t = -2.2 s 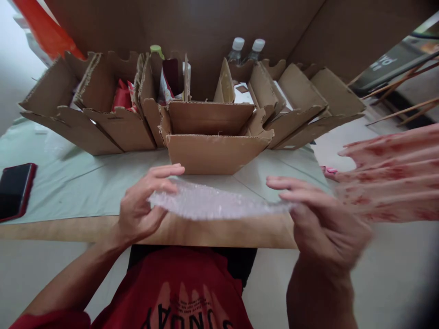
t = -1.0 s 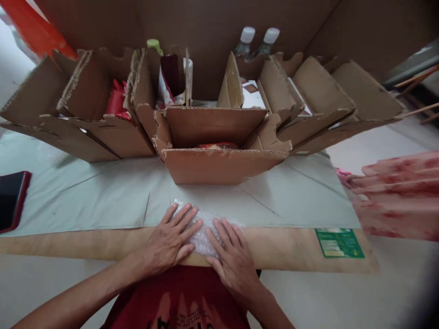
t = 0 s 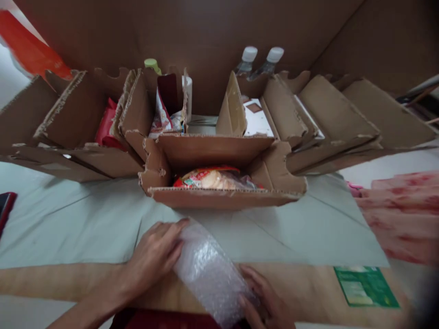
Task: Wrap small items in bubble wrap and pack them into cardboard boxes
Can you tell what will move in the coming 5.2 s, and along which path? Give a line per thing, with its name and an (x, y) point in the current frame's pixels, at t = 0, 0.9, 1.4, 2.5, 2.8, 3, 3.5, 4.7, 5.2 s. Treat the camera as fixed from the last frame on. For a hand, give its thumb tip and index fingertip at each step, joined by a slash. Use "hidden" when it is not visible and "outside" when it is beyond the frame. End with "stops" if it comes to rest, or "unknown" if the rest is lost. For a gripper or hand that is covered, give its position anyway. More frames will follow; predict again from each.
bubble wrap sheet: (209, 272) (202, 277) (205, 255) (209, 253) (204, 257) (205, 274) (295, 250) (177, 167) (180, 167)
left hand: (179, 235)/(191, 221) (181, 320)/(197, 314) (183, 280)/(188, 260) (193, 248)/(196, 238) (189, 261)/(186, 231) (190, 280)/(190, 236) (162, 238)/(126, 193) (156, 214)/(138, 188) (181, 217)/(169, 174)
right hand: (242, 291)/(238, 266) outside/(229, 285) (212, 276)/(214, 250) (212, 267)/(219, 238) (207, 266)/(209, 255) (212, 288)/(214, 270) (317, 282)/(333, 251) (179, 177)/(170, 173) (249, 210)/(254, 191)

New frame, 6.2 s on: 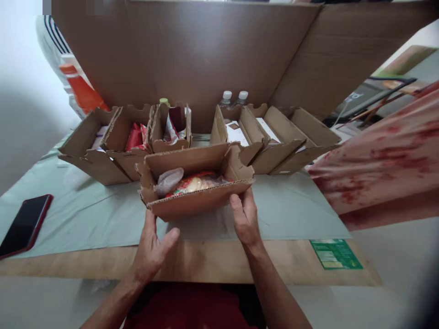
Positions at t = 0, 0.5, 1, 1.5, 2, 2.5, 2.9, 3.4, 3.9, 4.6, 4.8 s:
bubble wrap sheet: (169, 181) (173, 190) (179, 196) (188, 198) (197, 196) (198, 157) (197, 139) hidden hidden hidden hidden
cardboard box with red and clear snack bag: (195, 181) (191, 182) (192, 180) (200, 180) (210, 176) (209, 147) (209, 138) (204, 129) stops
cardboard box with maroon and white pouch: (171, 129) (171, 129) (171, 129) (171, 129) (171, 129) (171, 129) (171, 129) (167, 136) (151, 160) (161, 192) (166, 212)
left hand: (175, 224)/(162, 195) (188, 246)/(164, 213) (204, 268)/(182, 228) (214, 271)/(198, 231) (225, 271)/(211, 228) (223, 205)/(214, 177) (223, 189)/(215, 164) (159, 227)/(162, 215) (150, 237)/(148, 222) (151, 266)/(141, 247) (156, 261)/(145, 243)
right hand: (233, 194)/(232, 179) (225, 177)/(235, 161) (219, 174)/(222, 156) (225, 170)/(220, 153) (231, 170)/(221, 159) (233, 173)/(221, 173) (232, 173)/(221, 174) (182, 154)/(177, 137) (170, 195)/(165, 197) (193, 167)/(183, 169) (212, 193)/(204, 191)

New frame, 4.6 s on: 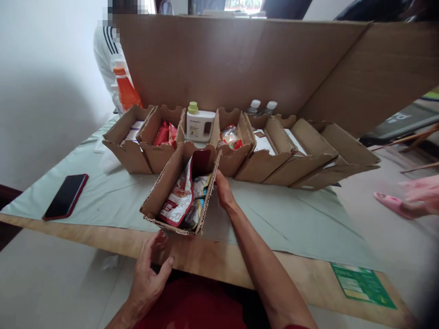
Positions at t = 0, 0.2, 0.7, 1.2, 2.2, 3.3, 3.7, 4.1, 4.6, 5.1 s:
cardboard box with maroon and white pouch: (185, 187) (191, 205) (248, 178) (245, 177) stops
bubble wrap sheet: hidden hidden hidden (109, 157) (171, 227) (193, 240) (217, 231) (212, 222) (213, 226) (204, 237)
left hand: (168, 254)/(161, 234) (173, 250)/(164, 231) (201, 193)/(203, 177) (110, 168)/(105, 162) (191, 304)/(202, 284) (166, 212)/(163, 215) (166, 210)/(158, 196) (183, 219)/(190, 208) (166, 211)/(162, 209) (160, 214)/(157, 214)
right hand: (218, 169)/(206, 169) (233, 195)/(224, 193) (255, 218)/(263, 208) (247, 230)/(249, 225) (209, 244)/(204, 232) (226, 273)/(210, 259) (273, 249)/(265, 248) (242, 240)/(234, 230) (270, 253)/(266, 244) (259, 263)/(255, 264)

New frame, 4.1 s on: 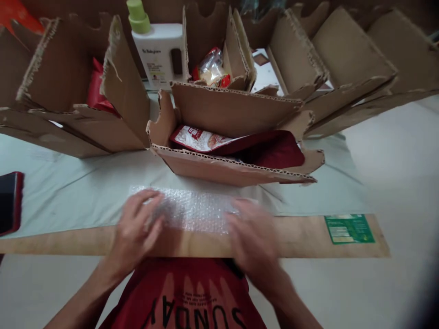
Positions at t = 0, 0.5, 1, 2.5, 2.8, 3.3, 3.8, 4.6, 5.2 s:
bubble wrap sheet: (192, 212) (197, 208) (190, 220) (154, 195) (150, 196) (151, 199) (151, 206) (147, 206) (166, 250)
left hand: (157, 211)/(162, 196) (136, 201)/(134, 197) (133, 205)/(131, 203) (142, 218)/(140, 196) (144, 227)/(137, 207) (145, 223)/(146, 209) (144, 223)/(144, 208) (134, 221)/(130, 206) (163, 257)/(165, 230)
right hand: (233, 223)/(222, 215) (265, 221)/(262, 212) (253, 230)/(249, 229) (185, 236)/(180, 214) (176, 228)/(165, 226) (177, 228)/(166, 222) (172, 228)/(167, 217) (165, 215)/(160, 206) (189, 252)/(183, 246)

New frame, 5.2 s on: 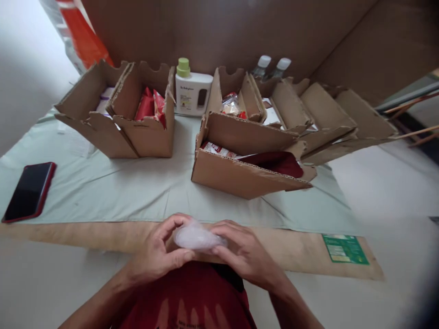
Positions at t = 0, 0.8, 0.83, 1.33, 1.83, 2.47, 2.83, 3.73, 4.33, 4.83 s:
cardboard box with maroon and white pouch: (250, 160) (250, 152) (249, 151) (252, 152) (248, 160) (317, 139) (360, 149) (175, 164) (180, 155) (191, 120)
bubble wrap sheet: (198, 238) (226, 170) (225, 170) (222, 169) (243, 166) hidden hidden (194, 170) (195, 167) (202, 123)
left hand: (192, 245)/(193, 224) (213, 169)/(224, 169) (213, 169)/(224, 169) (213, 173)/(228, 168) (215, 179)/(203, 150) (239, 202)/(212, 137) (271, 211)/(236, 144) (193, 262)/(163, 224) (195, 257)/(168, 222) (208, 186)/(192, 153)
right hand: (215, 243)/(209, 237) (247, 171)/(252, 175) (247, 171)/(250, 174) (241, 170)/(246, 170) (275, 195)/(275, 183) (373, 189)/(338, 166) (407, 202)/(358, 181) (214, 143)/(210, 125) (214, 143)/(205, 127) (218, 154)/(209, 152)

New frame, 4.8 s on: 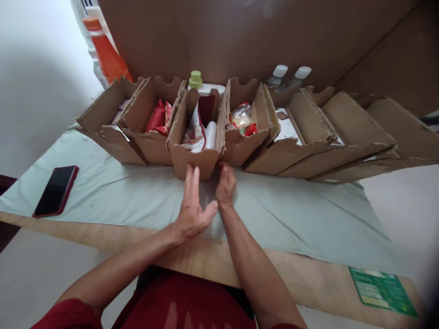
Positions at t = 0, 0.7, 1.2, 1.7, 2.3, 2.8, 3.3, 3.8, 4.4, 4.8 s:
cardboard box with maroon and white pouch: (198, 134) (197, 114) stops
bubble wrap sheet: (211, 135) (212, 117) stops
cardboard box with red snack packets: (152, 121) (152, 121) (144, 158) (205, 222) (246, 166) (240, 169) stops
bubble wrap sheet: hidden hidden hidden hidden hidden hidden (80, 174) (205, 227) (222, 234) (216, 224)
stack of bubble wrap sheets: hidden hidden (63, 148) hidden hidden hidden (85, 169) (123, 196) stops
left hand: (213, 200)/(197, 167) (175, 234)/(182, 223) (133, 228)/(119, 208) (157, 235)/(152, 215) (193, 197)/(181, 173) (110, 166)/(105, 157) (99, 192)/(100, 197) (213, 273)/(219, 257) (189, 234)/(197, 226) (196, 227)/(205, 226)
right hand: (226, 166)/(216, 163) (179, 158)/(175, 139) (171, 193)/(158, 192) (244, 258)/(251, 232) (251, 211)/(258, 199) (243, 216)/(244, 210) (242, 217)/(241, 212) (215, 238)/(214, 220) (253, 225)/(252, 214) (225, 239)/(218, 228)

